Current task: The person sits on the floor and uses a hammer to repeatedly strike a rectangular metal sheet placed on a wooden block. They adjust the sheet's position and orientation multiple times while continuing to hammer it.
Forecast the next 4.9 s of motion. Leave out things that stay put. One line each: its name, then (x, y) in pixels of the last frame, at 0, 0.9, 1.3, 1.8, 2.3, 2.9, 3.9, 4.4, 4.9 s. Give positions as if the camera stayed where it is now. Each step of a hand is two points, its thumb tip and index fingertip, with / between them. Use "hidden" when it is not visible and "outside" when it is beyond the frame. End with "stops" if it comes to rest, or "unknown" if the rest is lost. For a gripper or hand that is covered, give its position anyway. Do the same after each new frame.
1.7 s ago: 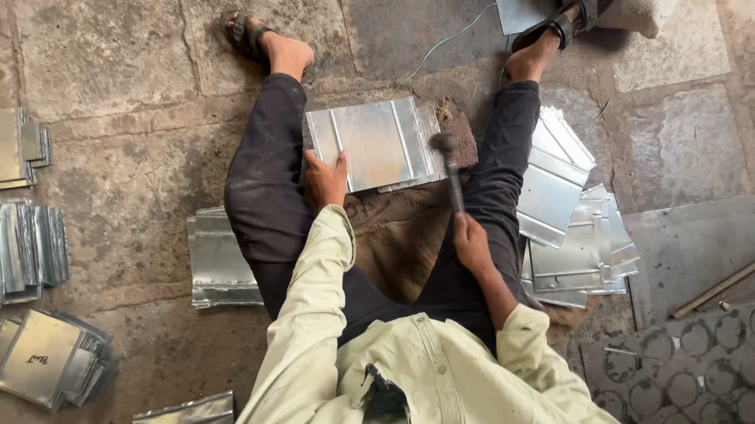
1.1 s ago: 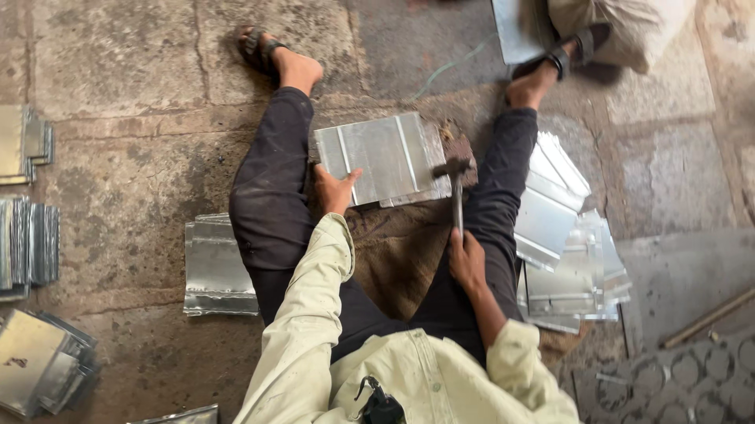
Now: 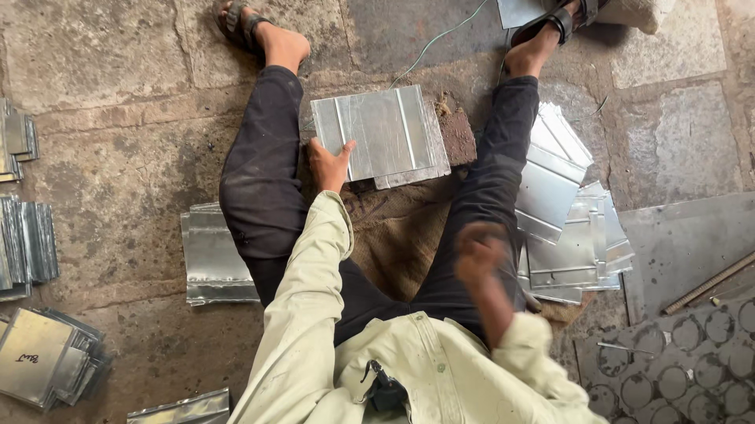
hammer with metal handle: (501, 200) (433, 192) (669, 299) (504, 150) (438, 180) (469, 195) (544, 121) (438, 178) (656, 265)
right hand: (474, 236)/(468, 235) (443, 220)/(439, 236) (597, 296)/(564, 250) (512, 221)/(487, 224) (447, 214)/(442, 229) (451, 205)/(452, 220) (517, 208)/(523, 200) (445, 211)/(445, 219) (563, 240)/(552, 209)

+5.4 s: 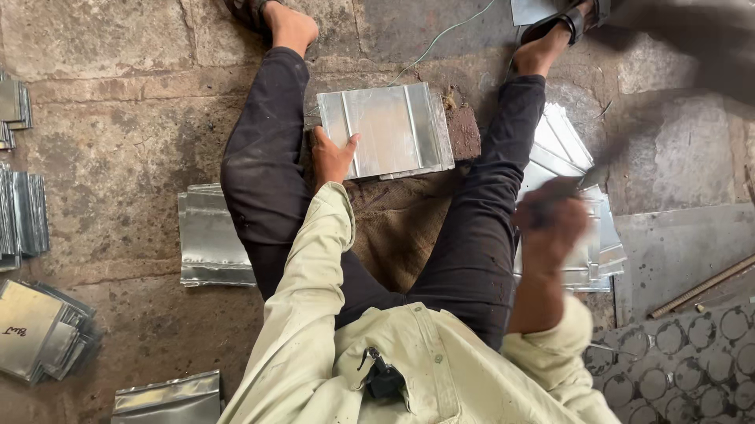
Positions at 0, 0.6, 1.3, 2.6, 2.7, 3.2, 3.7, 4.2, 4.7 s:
hammer with metal handle: (625, 135) (514, 118) (486, 126) (447, 162) (447, 159) (445, 160) (450, 168) (511, 177) (441, 178)
ribbed rectangular metal sheet: (379, 131) (380, 132) (380, 133) (336, 137) (330, 137) (368, 73) (356, 125) (365, 120) (372, 114)
left hand: (359, 132)/(326, 127) (361, 132)/(326, 122) (361, 137)/(328, 130) (308, 150)/(289, 141) (304, 152)/(284, 144) (318, 65)/(275, 33) (343, 126)/(289, 127) (352, 121)/(309, 123) (361, 119)/(321, 119)
right hand: (569, 199)/(548, 186) (506, 187)/(495, 190) (489, 178)/(475, 193) (440, 178)/(436, 193) (438, 172)/(433, 186) (432, 171)/(435, 170) (438, 183)/(439, 186) (501, 206)/(488, 209) (444, 205)/(445, 215)

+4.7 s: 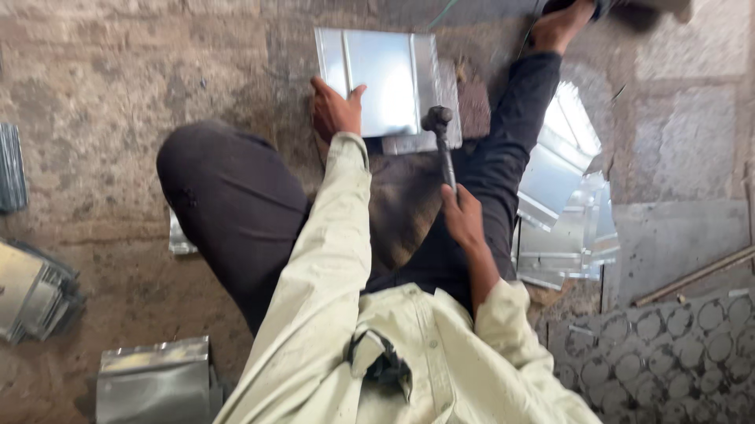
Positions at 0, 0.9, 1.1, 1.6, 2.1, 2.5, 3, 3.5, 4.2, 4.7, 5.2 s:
hammer with metal handle: (445, 155) (558, 134) (499, 143) (453, 168) (705, 235) (439, 130) (610, 202) (675, 110) (688, 135) (496, 100) (442, 124)
ribbed rectangular metal sheet: (376, 82) (377, 86) (376, 87) (376, 91) (388, 99) (387, 100) (390, 109) stops
left hand: (364, 87)/(322, 83) (363, 87)/(320, 86) (363, 86)/(317, 83) (361, 91)/(318, 93) (373, 102)/(330, 95) (372, 101)/(330, 94) (371, 108)/(330, 104) (370, 114)/(330, 110) (370, 115)/(326, 105) (373, 115)/(327, 102) (373, 112)/(323, 99)
right hand: (445, 184)/(445, 194) (537, 187)/(503, 188) (478, 181)/(461, 181) (455, 191)/(449, 207) (654, 238)/(671, 195) (440, 162)/(444, 160) (556, 204)/(530, 162) (605, 165)/(579, 147) (611, 174)/(587, 151) (504, 158)/(481, 177) (447, 150)/(441, 165)

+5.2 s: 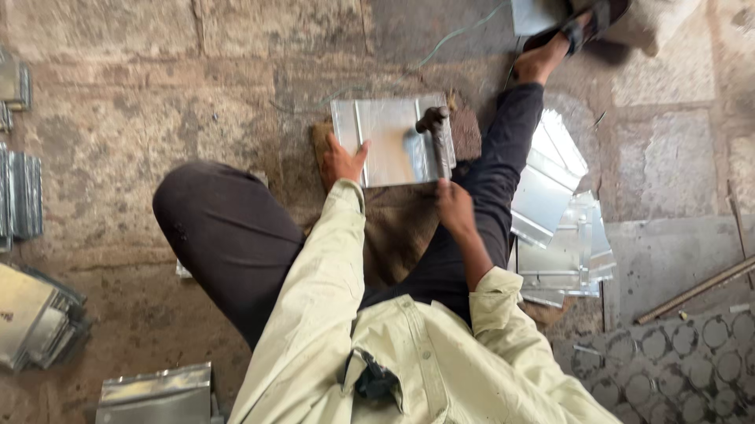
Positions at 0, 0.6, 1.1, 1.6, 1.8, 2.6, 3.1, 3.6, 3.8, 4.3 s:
hammer with metal handle: (438, 150) (478, 152) (658, 161) (552, 84) (653, 187) (487, 135) (634, 137) (554, 86) (635, 131) (565, 93)
left hand: (372, 140)/(326, 129) (370, 142)/(331, 136) (369, 142)/(328, 134) (370, 143)/(335, 137) stops
right hand: (443, 173)/(438, 187) (465, 177)/(456, 176) (572, 185)/(543, 157) (540, 150)/(515, 147) (558, 185)/(538, 160) (467, 156)/(460, 153) (552, 161)/(526, 145) (545, 137)/(525, 135) (559, 151)/(533, 140) (553, 129)/(524, 137)

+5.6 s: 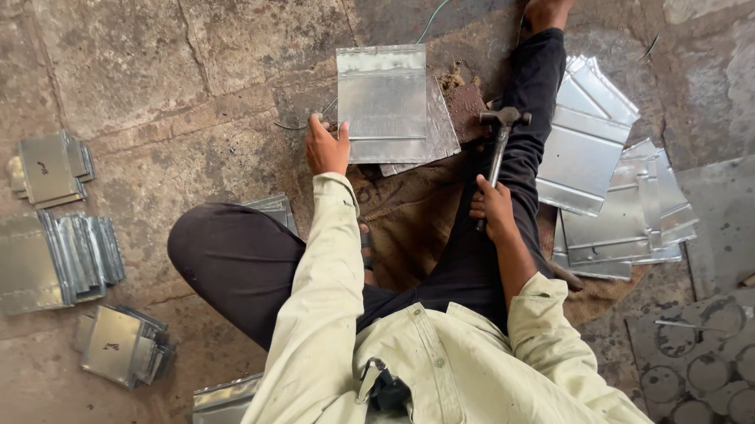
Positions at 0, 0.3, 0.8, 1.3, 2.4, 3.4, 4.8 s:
hammer with metal handle: (498, 159) (495, 161) (490, 158) (478, 153) outside (482, 142) (476, 127)
ribbed rectangular metal sheet: (382, 105) (382, 116) (394, 138) (386, 119) (390, 112) (390, 117) (389, 120)
left hand: (346, 127)/(322, 122) (365, 159)/(355, 161) (363, 130)/(335, 112) (361, 130)/(337, 122) (364, 120)/(334, 112) (362, 124)/(329, 113) (361, 128)/(329, 117)
right hand: (480, 176)/(485, 187) (478, 176)/(482, 188) (473, 177)/(477, 188) (466, 186)/(468, 194) (675, 279)/(626, 218) (495, 172)/(490, 189) (479, 150)/(478, 171)

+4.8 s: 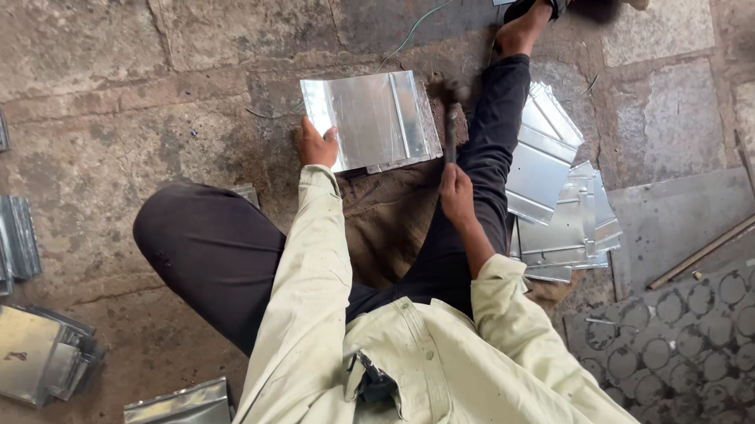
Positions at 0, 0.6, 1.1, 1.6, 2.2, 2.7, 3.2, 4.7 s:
hammer with metal handle: (451, 135) (439, 139) (491, 141) (441, 176) (584, 223) (674, 197) (486, 127) (663, 183)
right hand: (453, 157)/(448, 177) (443, 175)/(438, 196) (488, 199)/(475, 197) (450, 199)/(450, 209) (528, 218)/(511, 199) (618, 223)/(583, 187) (498, 186)/(485, 199) (589, 204)/(561, 182)

